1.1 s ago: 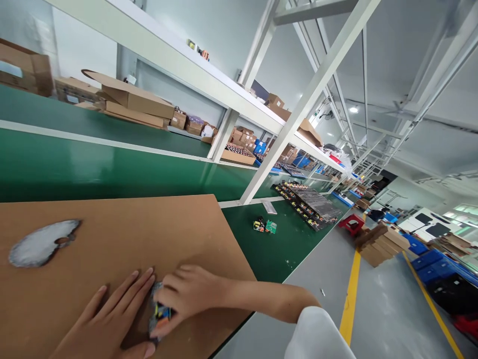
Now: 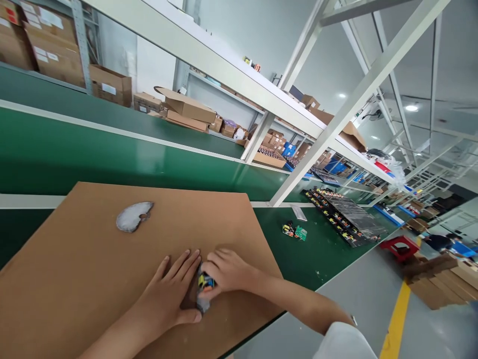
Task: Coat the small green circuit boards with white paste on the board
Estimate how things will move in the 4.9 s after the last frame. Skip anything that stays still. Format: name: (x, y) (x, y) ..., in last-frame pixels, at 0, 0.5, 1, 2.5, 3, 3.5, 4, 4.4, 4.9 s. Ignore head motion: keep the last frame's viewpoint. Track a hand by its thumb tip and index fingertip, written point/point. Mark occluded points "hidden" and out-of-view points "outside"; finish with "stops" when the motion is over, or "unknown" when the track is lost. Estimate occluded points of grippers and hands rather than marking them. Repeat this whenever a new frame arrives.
green circuit board with yellow transformer and black cover: (206, 282) (211, 292) (216, 304) (214, 283) (214, 296) (212, 310) (231, 277) (219, 297) (214, 289)
left hand: (202, 304)/(202, 260) (203, 315)/(203, 261) (207, 325)/(205, 262) (208, 327)/(205, 265) (209, 323)/(205, 265) (208, 323)/(205, 265) (222, 331)/(226, 256) (222, 327)/(230, 275) (217, 290)/(222, 292)
right hand: (197, 314)/(208, 277) (199, 313)/(209, 281) (206, 311)/(213, 289) (206, 302)/(211, 287) (205, 302)/(212, 287) (205, 323)/(212, 303) (238, 253)/(221, 284) (233, 266)/(203, 307) (210, 307)/(218, 266)

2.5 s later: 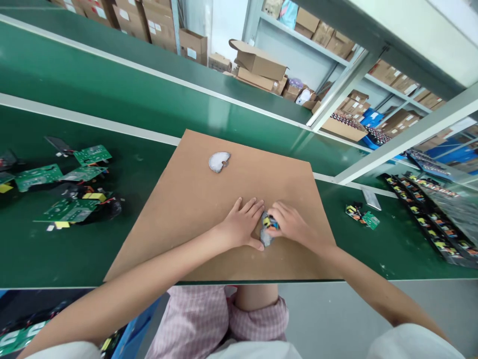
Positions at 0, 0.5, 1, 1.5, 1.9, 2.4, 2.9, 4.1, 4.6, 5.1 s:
green circuit board with yellow transformer and black cover: (272, 223) (272, 232) (271, 241) (296, 222) (285, 232) (280, 226) (280, 224) (279, 232) (277, 238) (275, 243)
left hand: (266, 250)/(265, 208) (267, 248)/(265, 208) (267, 248)/(265, 208) (282, 257)/(291, 205) (288, 253)/(297, 220) (287, 226)/(284, 230) (282, 220)/(283, 230) (267, 250)/(268, 210) stops
right hand: (265, 234)/(270, 226) (264, 234)/(270, 226) (265, 247)/(270, 236) (305, 205)/(286, 224) (300, 214)/(270, 235) (276, 237)/(283, 210) (282, 222)/(279, 201) (275, 238)/(278, 222) (275, 245)/(274, 230) (271, 239)/(268, 227)

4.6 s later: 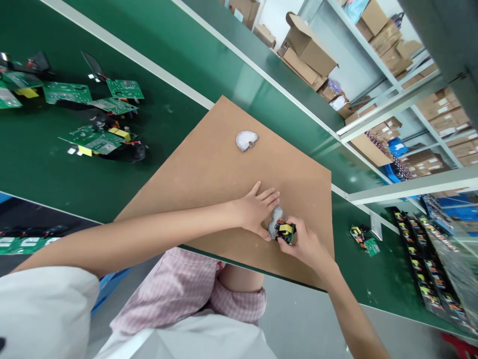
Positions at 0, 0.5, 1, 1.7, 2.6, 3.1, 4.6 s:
green circuit board with yellow transformer and black cover: (286, 232) (281, 236) (282, 225) (284, 224) (295, 224) (311, 230) (287, 230)
right hand: (281, 238)/(284, 224) (279, 232)/(278, 219) (279, 230)/(279, 217) (281, 229)/(281, 215) (296, 222)/(291, 208) (319, 223)/(293, 209) (286, 231)/(287, 214)

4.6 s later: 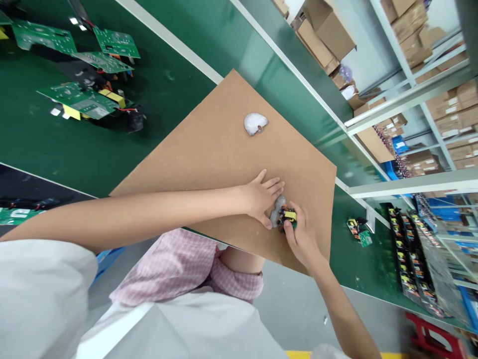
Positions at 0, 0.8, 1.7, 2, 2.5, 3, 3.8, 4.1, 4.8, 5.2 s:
green circuit board with yellow transformer and black cover: (288, 216) (289, 208) (287, 207) (287, 210) (286, 219) (288, 209) (286, 216) (292, 213) (354, 223) (373, 227)
right hand: (288, 217)/(289, 201) (289, 215)/(290, 199) (287, 217)/(288, 201) (286, 220)/(288, 204) (286, 219)/(288, 204) (287, 218)/(289, 202) (287, 218)/(288, 202) (296, 213)/(295, 200) (330, 214)/(318, 209) (332, 218)/(318, 211)

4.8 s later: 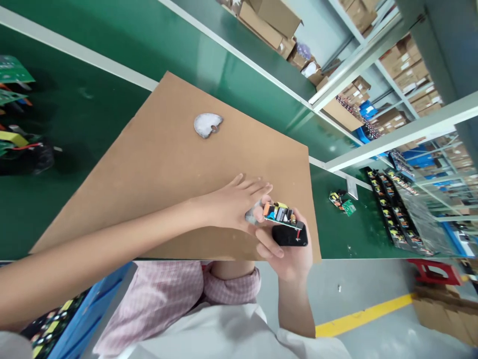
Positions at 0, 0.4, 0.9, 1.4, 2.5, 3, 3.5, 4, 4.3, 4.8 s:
green circuit board with yellow transformer and black cover: (285, 222) (286, 225) (276, 224) (325, 205) hidden hidden hidden (349, 212) stops
green circuit board with yellow transformer and black cover: outside outside outside outside outside outside hidden (416, 124) (377, 113) (349, 116)
left hand: (263, 229)/(273, 191) (263, 218)/(276, 194) (277, 213)/(285, 203) (266, 180)/(265, 181) (151, 142)/(139, 123) outside (163, 33)/(233, 101) (347, 124)/(344, 156) (324, 144)/(313, 152) (312, 136)/(299, 139)
right hand: (289, 207)/(274, 205) (292, 209)/(275, 207) (289, 210)/(275, 212) (329, 201)/(332, 197) unknown

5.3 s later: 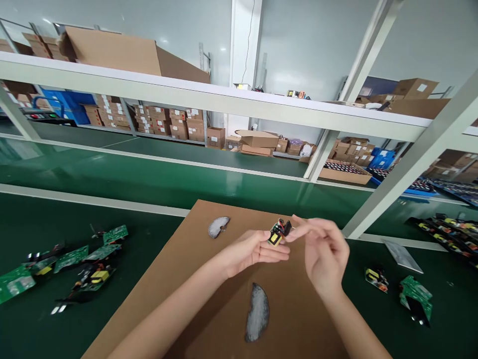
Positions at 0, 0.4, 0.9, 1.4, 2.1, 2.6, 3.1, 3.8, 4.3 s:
green circuit board with yellow transformer and black cover: (279, 232) (274, 229) (272, 236) (271, 237) (265, 314) (256, 326) (259, 312) (258, 335) (258, 305)
left hand: (272, 231)/(287, 244) (275, 244)/(274, 225) (273, 239)/(265, 223) (272, 242)/(258, 215) (245, 340)/(263, 283) (251, 346)/(262, 284) (252, 345)/(262, 284) (252, 347)/(262, 283) (254, 350)/(264, 287)
right hand: (313, 231)/(307, 224) (288, 223)/(276, 214) (281, 221)/(268, 222) (279, 223)/(270, 230) (264, 312)/(264, 306) (259, 317)/(258, 310) (261, 312)/(260, 311) (258, 317)/(258, 316) (261, 309)/(259, 308)

